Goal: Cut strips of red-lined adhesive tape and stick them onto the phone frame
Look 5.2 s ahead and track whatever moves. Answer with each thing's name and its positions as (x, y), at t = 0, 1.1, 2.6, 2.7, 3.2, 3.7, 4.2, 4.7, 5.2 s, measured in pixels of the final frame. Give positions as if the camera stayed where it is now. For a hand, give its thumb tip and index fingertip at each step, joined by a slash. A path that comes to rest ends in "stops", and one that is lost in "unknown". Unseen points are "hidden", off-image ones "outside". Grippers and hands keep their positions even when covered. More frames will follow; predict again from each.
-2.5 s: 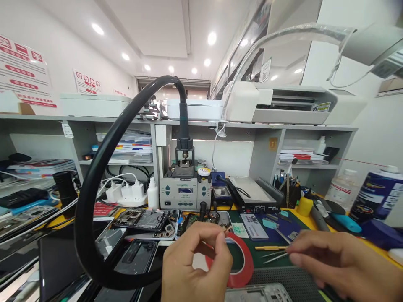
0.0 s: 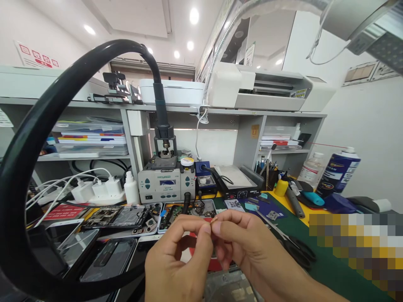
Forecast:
tiny strip of red-lined adhesive tape: (211, 223) (215, 224) (215, 222) (215, 222) (215, 221) (214, 222) (217, 226) (217, 227) (219, 228)
left hand: (207, 229)/(214, 235) (214, 228)/(218, 238) (212, 229)/(217, 235) (213, 227)/(217, 233) (214, 223)/(215, 230) (213, 225)/(216, 232) (214, 232)/(225, 240) (212, 235)/(221, 241) (213, 236)/(224, 244)
right hand: (210, 226)/(215, 234) (214, 229)/(216, 235) (213, 228)/(218, 235) (212, 226)/(217, 235) (212, 224)/(214, 233) (213, 222)/(214, 236) (214, 227)/(218, 235) (216, 231)/(218, 236) (219, 237)/(222, 240)

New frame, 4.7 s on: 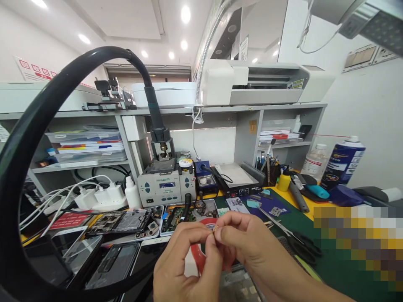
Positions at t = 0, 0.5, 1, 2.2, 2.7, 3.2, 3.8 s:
tiny strip of red-lined adhesive tape: (214, 228) (216, 230) (211, 227) (214, 235) (216, 240) (218, 236) (217, 237)
left hand: (209, 237)/(218, 243) (210, 238)/(221, 246) (211, 226)/(212, 236) (216, 238)/(212, 248) (213, 235)/(213, 254) (218, 234)/(216, 245) (214, 235)/(215, 250)
right hand: (213, 233)/(216, 237) (216, 239)/(220, 242) (213, 229)/(213, 238) (215, 238)/(213, 239) (218, 240)/(217, 252) (216, 240)/(219, 247) (219, 236)/(218, 249)

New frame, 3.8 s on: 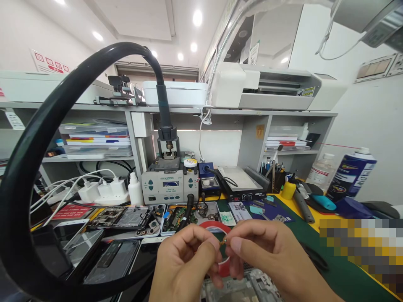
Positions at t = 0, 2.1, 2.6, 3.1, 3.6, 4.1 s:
tiny strip of red-lined adhesive tape: (224, 242) (238, 219) (224, 236) (220, 234) stops
right hand: (226, 240)/(224, 254) (234, 209)/(247, 233) (224, 229)/(232, 255) (222, 230)/(230, 254) (225, 237)/(226, 249) (225, 235)/(221, 245)

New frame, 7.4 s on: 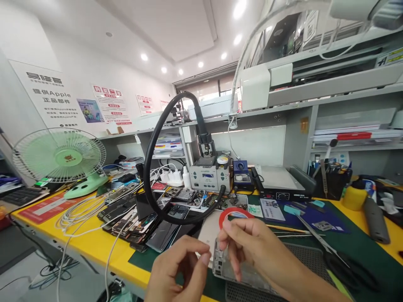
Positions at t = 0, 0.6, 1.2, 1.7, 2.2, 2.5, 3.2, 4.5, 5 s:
right hand: (222, 219)/(221, 245) (219, 238)/(210, 256) (214, 247)/(202, 252) (216, 249)/(202, 257) (223, 252)/(205, 253) (224, 253)/(210, 253) (219, 255)/(209, 270) (214, 254)/(211, 252) unknown

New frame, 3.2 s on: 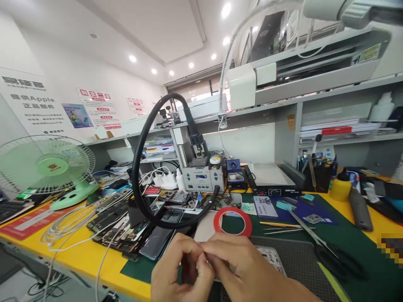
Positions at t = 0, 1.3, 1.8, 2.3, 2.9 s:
right hand: (210, 259)/(201, 275) (207, 258)/(204, 255) unknown

